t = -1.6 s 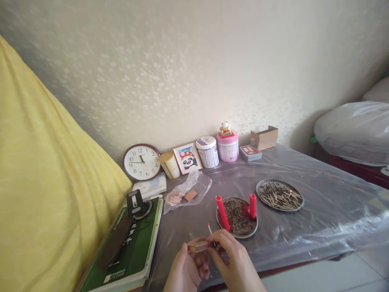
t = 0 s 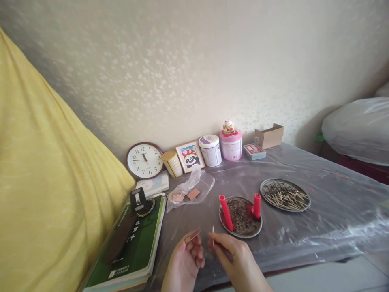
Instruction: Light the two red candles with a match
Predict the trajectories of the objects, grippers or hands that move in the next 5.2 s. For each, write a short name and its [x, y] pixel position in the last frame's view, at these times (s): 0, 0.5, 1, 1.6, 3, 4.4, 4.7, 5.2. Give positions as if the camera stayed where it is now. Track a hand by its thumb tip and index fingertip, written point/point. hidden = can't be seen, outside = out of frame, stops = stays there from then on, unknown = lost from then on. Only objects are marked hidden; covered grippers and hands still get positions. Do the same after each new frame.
small brown match striker card: [192, 237] [196, 238] [200, 240] [198, 239] [200, 240] [174, 228] stops
left hand: [184, 239]/[195, 234] [188, 243]/[199, 236] [195, 247]/[204, 239] [194, 244]/[202, 235] [199, 247]/[204, 235] [169, 231]/[175, 224] stops
right hand: [214, 243]/[205, 237] [217, 235]/[213, 236] [215, 238]/[212, 239] [215, 239]/[212, 243] [218, 239]/[215, 243] [222, 231]/[218, 233] [223, 231]/[219, 235] [224, 231]/[219, 236]

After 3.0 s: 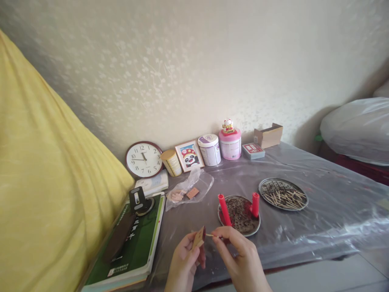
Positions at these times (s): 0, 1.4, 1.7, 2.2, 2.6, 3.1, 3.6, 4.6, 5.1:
small brown match striker card: [199, 238] [173, 227] stops
wooden matchstick: [211, 235] [213, 230] [216, 230] [214, 231] [214, 233] [213, 229] [217, 215] [229, 195] [229, 195]
left hand: [197, 245]/[203, 233] [168, 230]/[174, 222] [170, 230]/[176, 222] [170, 230]/[177, 222] [172, 229]/[177, 221] [173, 229]/[178, 221] [172, 230]/[178, 224] [172, 228]/[178, 227] [172, 229]/[178, 228]
right hand: [217, 237]/[214, 241] [221, 229]/[217, 231] [222, 229]/[217, 233] [222, 230]/[218, 235] [220, 231]/[218, 239] [219, 227]/[217, 234] [226, 217]/[223, 219] [237, 198]/[237, 197] [237, 199]/[236, 197]

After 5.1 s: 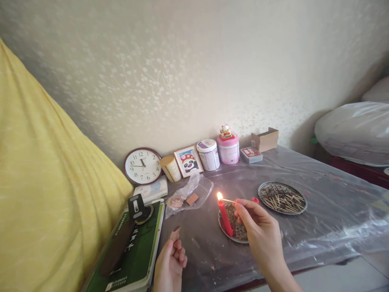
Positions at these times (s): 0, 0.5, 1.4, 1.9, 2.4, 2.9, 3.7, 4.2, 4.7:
wooden matchstick: [228, 200] [229, 202] [268, 200] [263, 200] [264, 200] [263, 199] [310, 201] [306, 204] [298, 197]
right hand: [237, 204]/[235, 203] [239, 205]/[238, 204] [278, 201]/[275, 206] [271, 200]/[268, 205] [272, 201]/[269, 206] [272, 201]/[269, 207] [321, 199]/[321, 203] [306, 202]/[305, 207] [302, 201]/[296, 203]

